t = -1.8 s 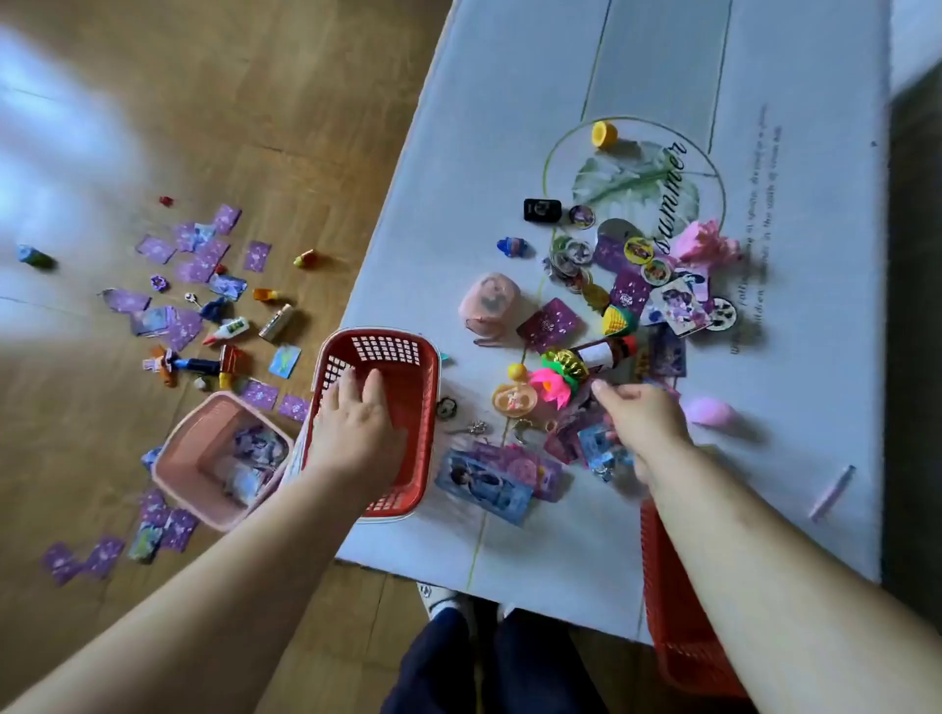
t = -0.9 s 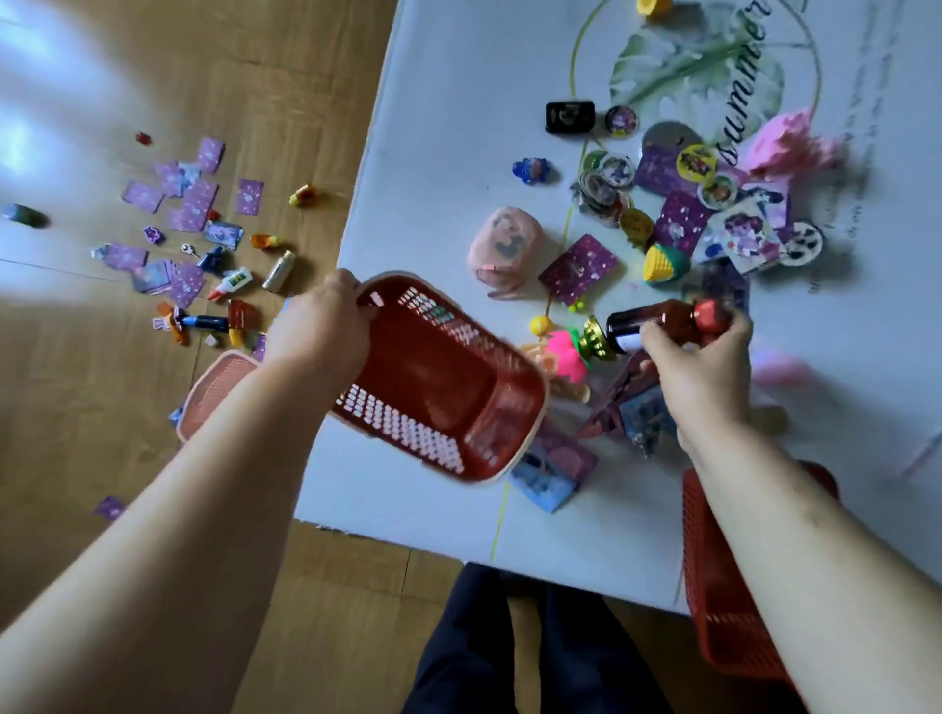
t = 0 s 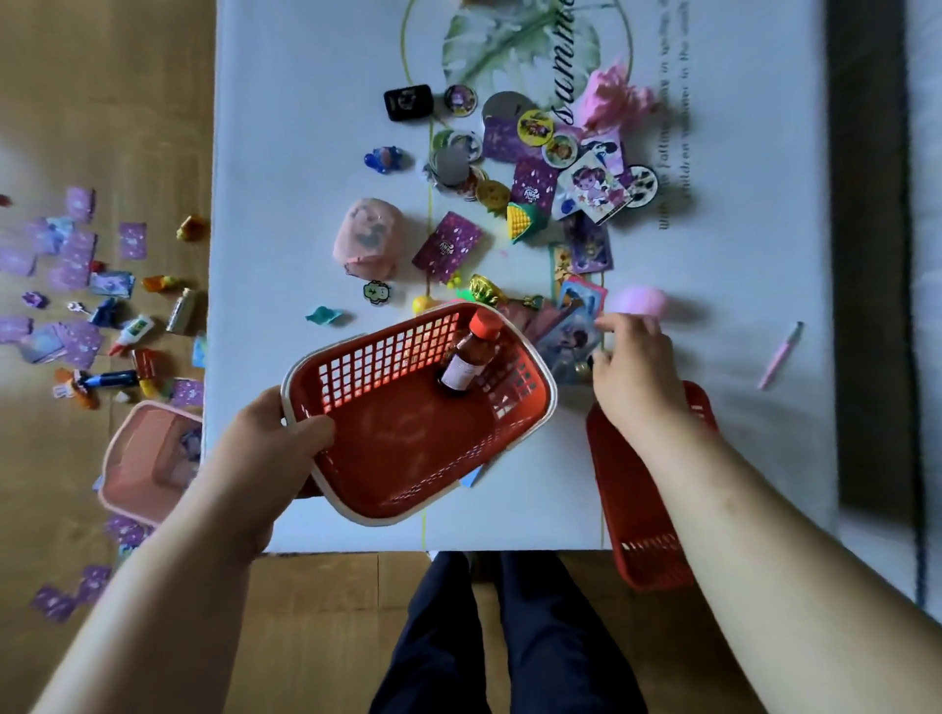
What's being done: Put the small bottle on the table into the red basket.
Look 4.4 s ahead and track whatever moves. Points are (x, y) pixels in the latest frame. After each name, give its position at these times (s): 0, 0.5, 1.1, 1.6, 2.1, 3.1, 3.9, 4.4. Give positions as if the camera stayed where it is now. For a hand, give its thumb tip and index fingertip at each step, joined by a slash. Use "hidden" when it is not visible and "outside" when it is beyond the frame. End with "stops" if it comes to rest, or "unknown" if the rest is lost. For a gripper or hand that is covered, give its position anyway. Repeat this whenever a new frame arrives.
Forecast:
red basket with white handles: (419, 412) (437, 395) (397, 375) (306, 365) (299, 420) (283, 442) (546, 459) outside
brown bottle with red cap: (469, 353) (480, 325) (445, 299) (351, 285) (336, 347) (313, 372) (653, 412) outside
tan bottle with gold cap: (596, 362) (624, 290) (481, 325) (391, 298) (375, 359) (352, 389) (686, 464) outside
plain red basket: (648, 489) (648, 489) (648, 489) (659, 475) (656, 448) stops
bunch of blue and pink cartoon cards: (567, 339) (567, 339) (567, 339) (567, 339) (526, 344) (579, 372) hidden hidden
left hand: (326, 435)/(339, 403) (341, 412)/(355, 378) (303, 404)/(311, 373) (228, 422)/(230, 391) (225, 471)/(221, 438) (206, 488)/(209, 448) (453, 447)/(448, 433) outside
right hand: (595, 348)/(598, 318) (622, 297)/(636, 267) (512, 299)/(538, 273) (590, 459)/(596, 435) (511, 395)/(494, 337) (489, 407)/(504, 370) (692, 461)/(669, 449) outside

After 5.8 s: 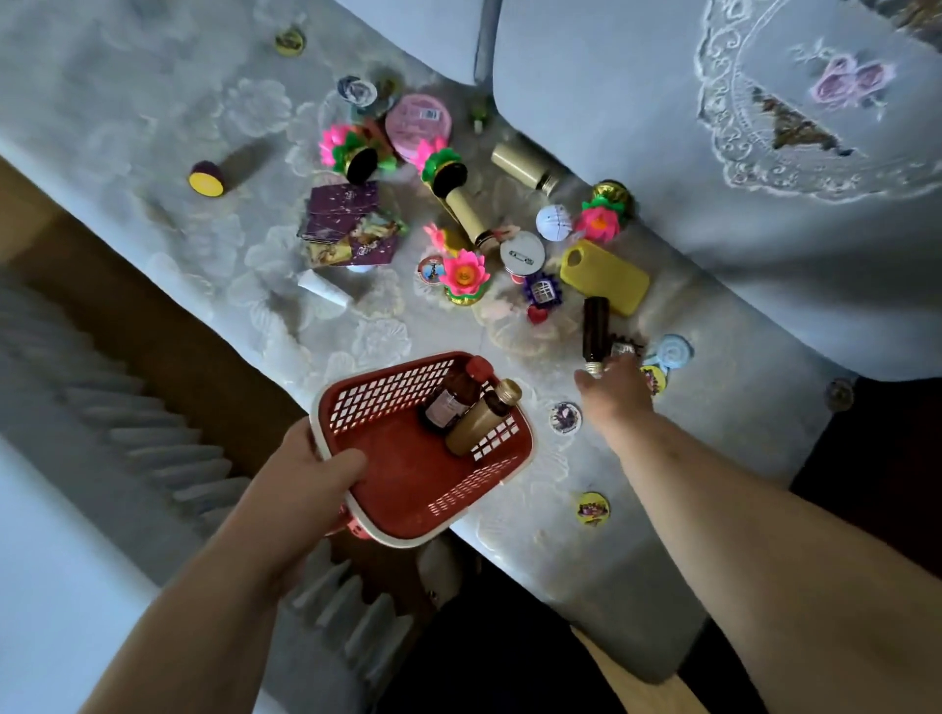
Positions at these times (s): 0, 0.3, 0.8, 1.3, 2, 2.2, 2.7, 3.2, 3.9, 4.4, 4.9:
red basket with white handles: (424, 449) (416, 398) (385, 324) (296, 267) (243, 208) (250, 209) (261, 223) (245, 205) (277, 292) (335, 306) (301, 309)
brown bottle with red cap: (455, 396) (445, 348) (418, 276) (337, 220) (278, 164) (296, 164) (303, 176) (285, 161) (350, 213) (396, 250) (360, 250)
tan bottle with gold cap: (483, 418) (466, 369) (442, 300) (356, 242) (294, 181) (308, 181) (338, 184) (320, 168) (374, 230) (413, 274) (378, 275)
dark brown bottle with gold cap: (595, 333) (592, 318) (462, 301) (334, 222) (306, 188) (298, 179) (279, 155) (248, 125) (305, 193) (348, 244) (304, 241)
tan bottle with gold cap: (471, 219) (471, 219) (471, 219) (466, 214) (353, 254) (329, 265) (323, 235) (307, 225) (316, 307) (381, 319) (348, 322)
tan bottle with gold cap: (524, 168) (524, 168) (524, 168) (524, 168) (524, 168) (524, 168) (509, 162) (413, 182) (314, 294) (359, 270) (321, 275)
pink lotus toy: (464, 275) (464, 275) (464, 275) (464, 275) (464, 275) (464, 275) (464, 275) (464, 275) (464, 275) (464, 275) (490, 278)
left hand: (368, 463)/(378, 434) (371, 410)/(369, 376) (333, 316)/(324, 293) (238, 274)/(239, 235) (188, 207)/(194, 173) (211, 210)/(208, 177) (214, 236)/(207, 188) (194, 210)/(201, 172) (226, 288)/(231, 249) (275, 298)/(294, 266) (244, 304)/(255, 276)
right hand: (581, 370)/(605, 360) (579, 344)/(605, 349) (497, 321)/(498, 292) (463, 219)/(477, 218) (350, 233)/(340, 198) (324, 254)/(330, 226) (502, 178)/(527, 154) (405, 196)/(423, 161) (335, 309)/(331, 287) (465, 291)/(464, 265) (471, 307)/(493, 305)

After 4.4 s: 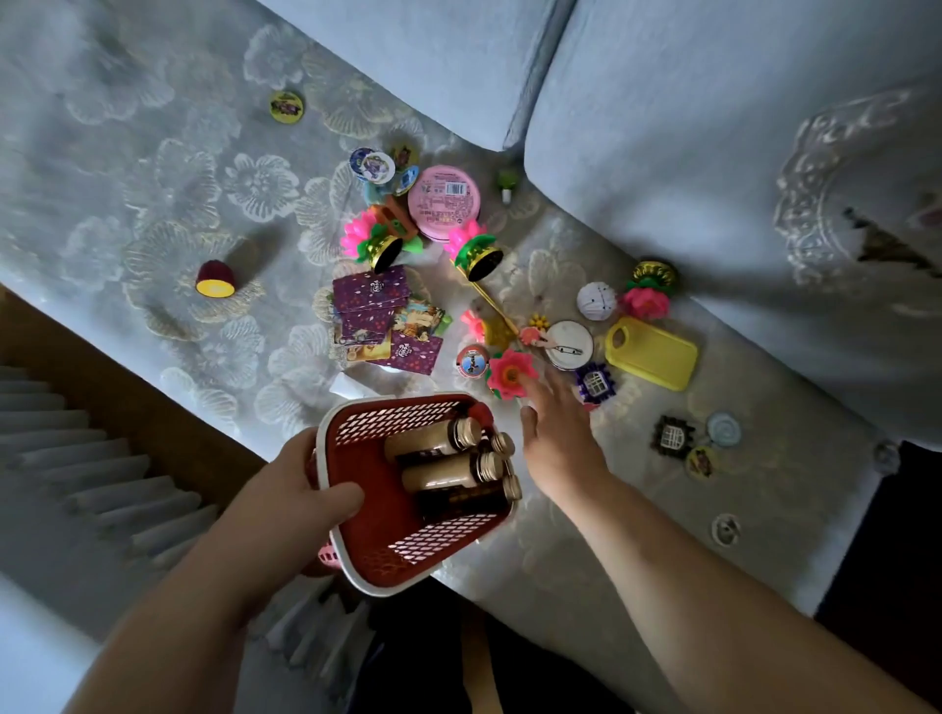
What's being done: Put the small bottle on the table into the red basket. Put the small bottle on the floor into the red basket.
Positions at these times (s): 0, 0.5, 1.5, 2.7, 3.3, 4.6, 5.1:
red basket with white handles: (417, 493) (384, 507) (213, 480) (357, 470) (649, 694) outside outside
brown bottle with red cap: (474, 417) (436, 424) (262, 395) (425, 387) (735, 593) hidden hidden
tan bottle with gold cap: (496, 445) (461, 454) (287, 419) (452, 419) hidden hidden hidden
dark brown bottle with gold cap: (467, 499) (433, 512) (259, 479) (410, 483) outside outside outside
tan bottle with gold cap: (452, 473) (410, 486) (187, 451) (384, 460) outside hidden hidden
tan bottle with gold cap: (433, 439) (395, 454) (223, 427) (378, 417) (669, 630) outside outside
pink lotus toy: (512, 374) (542, 380) hidden (554, 374) (554, 374) hidden hidden
bunch of purple cards: (386, 319) (386, 319) (380, 279) (386, 282) (386, 282) (386, 282) hidden
left hand: (356, 502)/(363, 445) (325, 521)/(324, 467) (167, 491)/(154, 436) (285, 484)/(282, 424) outside/(579, 679) unknown
right hand: (522, 405)/(515, 371) (530, 423)/(548, 410) (408, 289)/(404, 268) (450, 440)/(477, 399) (734, 634)/(732, 572) outside outside

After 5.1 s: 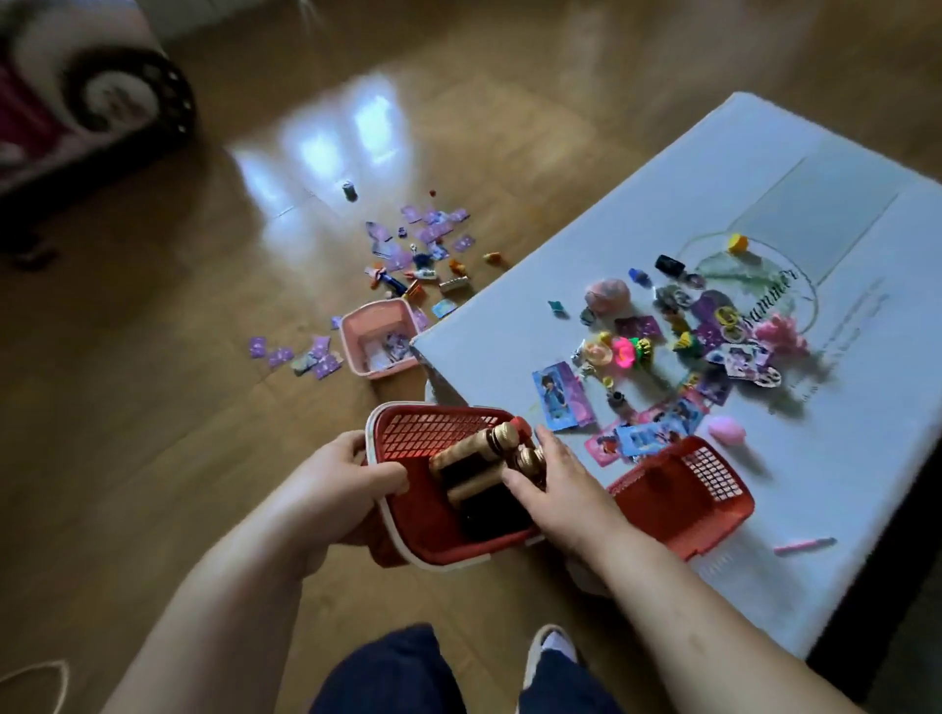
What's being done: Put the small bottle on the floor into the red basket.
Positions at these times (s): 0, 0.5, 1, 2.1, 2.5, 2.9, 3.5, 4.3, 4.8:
red basket with white handles: (456, 486) (207, 323) (195, 215) (235, 129) (313, 203) (341, 249) (352, 234) (334, 233) (334, 233)
brown bottle with red cap: (515, 428) hidden hidden (271, 121) (342, 199) (367, 247) hidden hidden hidden
tan bottle with gold cap: hidden hidden hidden (270, 130) (340, 206) (365, 255) (364, 244) (347, 243) (348, 242)
dark brown bottle with gold cap: (496, 511) (235, 333) (220, 224) (249, 140) (324, 213) (349, 259) (350, 247) (333, 245) (332, 244)
tan bottle with gold cap: (489, 477) (233, 311) (221, 208) (251, 131) (326, 206) (353, 252) (356, 240) (340, 238) (335, 236)
tan bottle with gold cap: (474, 450) (219, 295) (210, 196) (252, 122) (328, 199) (355, 245) (359, 233) (344, 233) (338, 231)
pink basket with cards: (381, 339) (381, 339) (381, 339) (349, 270) (373, 314) (371, 299) stops
red bottle with yellow cap: (458, 269) (458, 269) (458, 269) (458, 269) (458, 269) (423, 295) (392, 256) (350, 236) (349, 235)
dark bottle with pointed blue cap: (391, 283) (391, 283) (391, 283) (391, 283) (391, 283) (391, 283) (389, 282) (387, 280) (346, 228)
left hand: (401, 485)/(403, 450) (126, 301)/(147, 288) (139, 190)/(150, 179) (213, 118)/(228, 115) (296, 196)/(307, 192) (330, 238)/(340, 235) (343, 223)/(350, 222) (325, 224)/(336, 224) (326, 222)/(335, 220)
right hand: (504, 463)/(536, 413) (259, 309)/(315, 287) (246, 216)/(287, 211) (283, 155)/(301, 180) (357, 244)/(366, 251) (404, 280)/(416, 284) (369, 240)/(376, 231) (388, 281)/(394, 275) (349, 226)/(360, 226)

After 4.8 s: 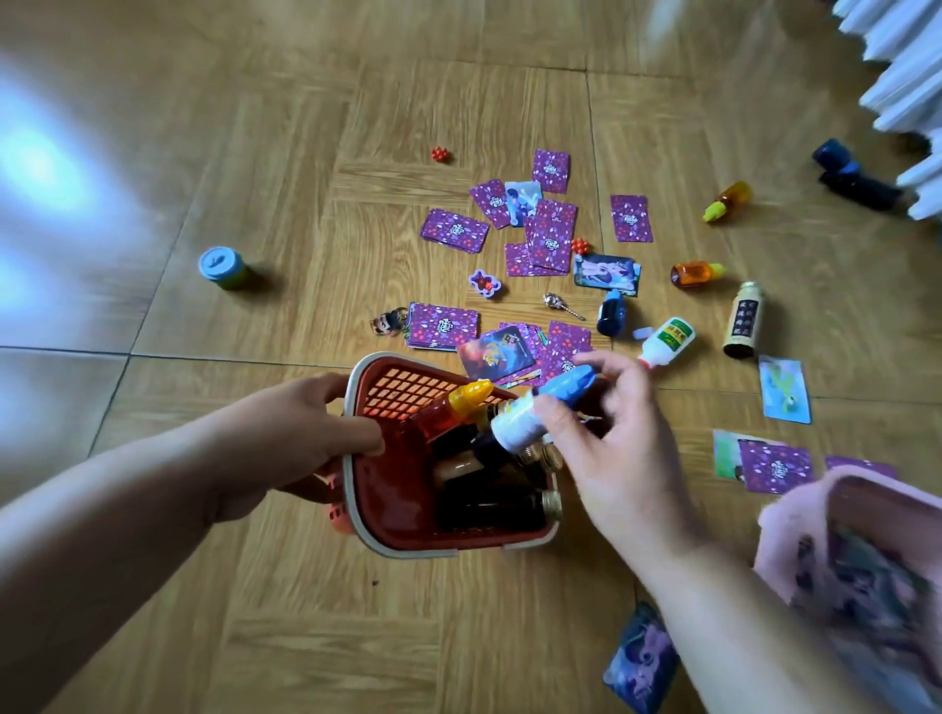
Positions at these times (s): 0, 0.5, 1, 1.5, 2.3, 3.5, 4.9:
red basket with white handles: (449, 456) (456, 462) (460, 461) (459, 457) (478, 454) (433, 447) (543, 368)
brown bottle with red cap: hidden hidden (533, 419) hidden hidden (517, 397) hidden
tan bottle with gold cap: (565, 455) (560, 448) (560, 456) (567, 451) (579, 443) (539, 428) hidden
dark brown bottle with gold cap: (499, 506) (520, 506) (520, 509) (528, 511) (556, 498) (514, 484) hidden
tan bottle with gold cap: (468, 464) (511, 456) (514, 462) (523, 455) (536, 446) (495, 431) hidden
tan bottle with gold cap: (459, 437) (499, 399) (507, 404) (508, 400) (525, 394) (484, 383) hidden
red bottle with yellow cap: (449, 409) (449, 411) (453, 417) (453, 411) (472, 410) (431, 392) (536, 323)
dark bottle with pointed blue cap: (533, 414) (467, 448) (472, 451) (472, 447) (492, 437) (457, 427) (532, 360)
white glue bottle with red cap: (664, 343) (664, 343) (650, 359) (475, 489) (511, 491) (477, 475) (578, 387)
small dark blue bottle: (611, 312) (611, 312) (611, 312) (611, 312) (624, 376) (427, 490) (541, 402)
tan bottle with gold cap: (743, 319) (743, 319) (743, 319) (743, 319) (743, 319) (743, 319) (588, 329)
left hand: (384, 443)/(400, 406) (394, 467)/(399, 426) (406, 456)/(408, 421) (407, 462)/(414, 418) (420, 451)/(424, 410) (395, 460)/(379, 414) (499, 368)/(495, 336)
right hand: (537, 393)/(572, 362) (624, 387)/(620, 345) (629, 388)/(622, 374) (517, 445)/(506, 432) (617, 377)/(635, 351) (572, 503)/(555, 441) (598, 308)/(630, 277)

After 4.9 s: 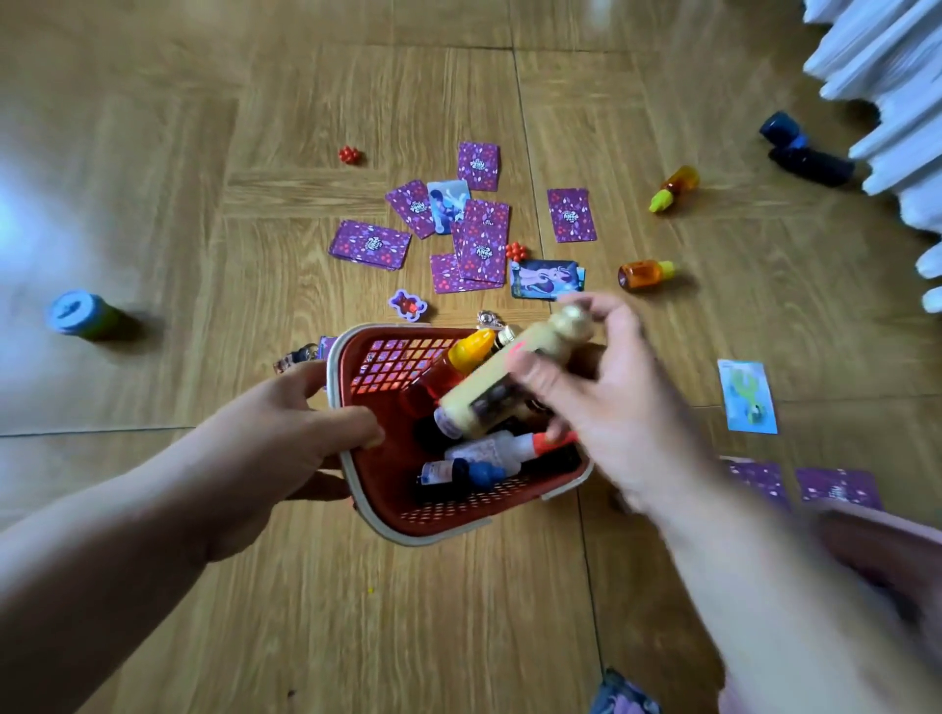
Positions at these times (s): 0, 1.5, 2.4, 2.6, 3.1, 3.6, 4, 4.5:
red basket with white handles: (456, 433) (447, 453) (443, 483) (440, 499) (388, 513) (307, 523) (307, 522) (287, 529)
brown bottle with red cap: hidden (532, 381) (522, 416) (520, 434) (471, 429) (381, 448) (357, 469) (348, 477)
tan bottle with gold cap: hidden hidden (561, 449) (562, 468) (480, 476) (415, 482) (400, 494) (394, 500)
dark brown bottle with gold cap: hidden hidden hidden hidden (511, 522) (401, 536) (392, 544) hidden
tan bottle with gold cap: hidden hidden (527, 447) (528, 467) (473, 467) (373, 494) (323, 503) (320, 515)
tan bottle with gold cap: hidden (498, 363) (487, 396) (488, 411) (432, 413) (336, 438) (289, 469) (296, 473)
red bottle with yellow cap: (452, 367) (447, 380) (433, 409) (434, 423) (380, 430) (289, 458) (240, 496) (248, 485)
dark bottle with pointed blue cap: (439, 427) (496, 404) (480, 439) (481, 455) (423, 463) (322, 487) (278, 517) (273, 516)
white glue bottle with red cap: (505, 449) (513, 490) hidden hidden (457, 555) (370, 566) (347, 572) (328, 585)
small dark blue bottle: (461, 473) (457, 513) (430, 554) (419, 574) (376, 593) (280, 606) (244, 614) hidden
tan bottle with gold cap: (511, 374) (430, 435) (415, 465) (413, 479) (358, 492) (270, 512) (212, 536) (210, 539)
small orange bottle with yellow cap: (645, 274) (490, 461) (477, 499) (474, 518) (419, 529) (321, 546) (283, 580) (280, 603)
left hand: (395, 444)/(396, 394) (382, 479)/(388, 431) (345, 505)/(360, 465) (344, 517)/(355, 469) (261, 569)/(308, 485) (146, 601)/(201, 533) (210, 542)/(157, 434) (281, 508)/(227, 428)
right hand: (512, 358)/(556, 307) (511, 452)/(495, 420) (458, 504)/(524, 520) (454, 534)/(528, 566) (480, 488)/(515, 474) (440, 503)/(443, 484) (415, 514)/(448, 458) (365, 541)/(390, 466)

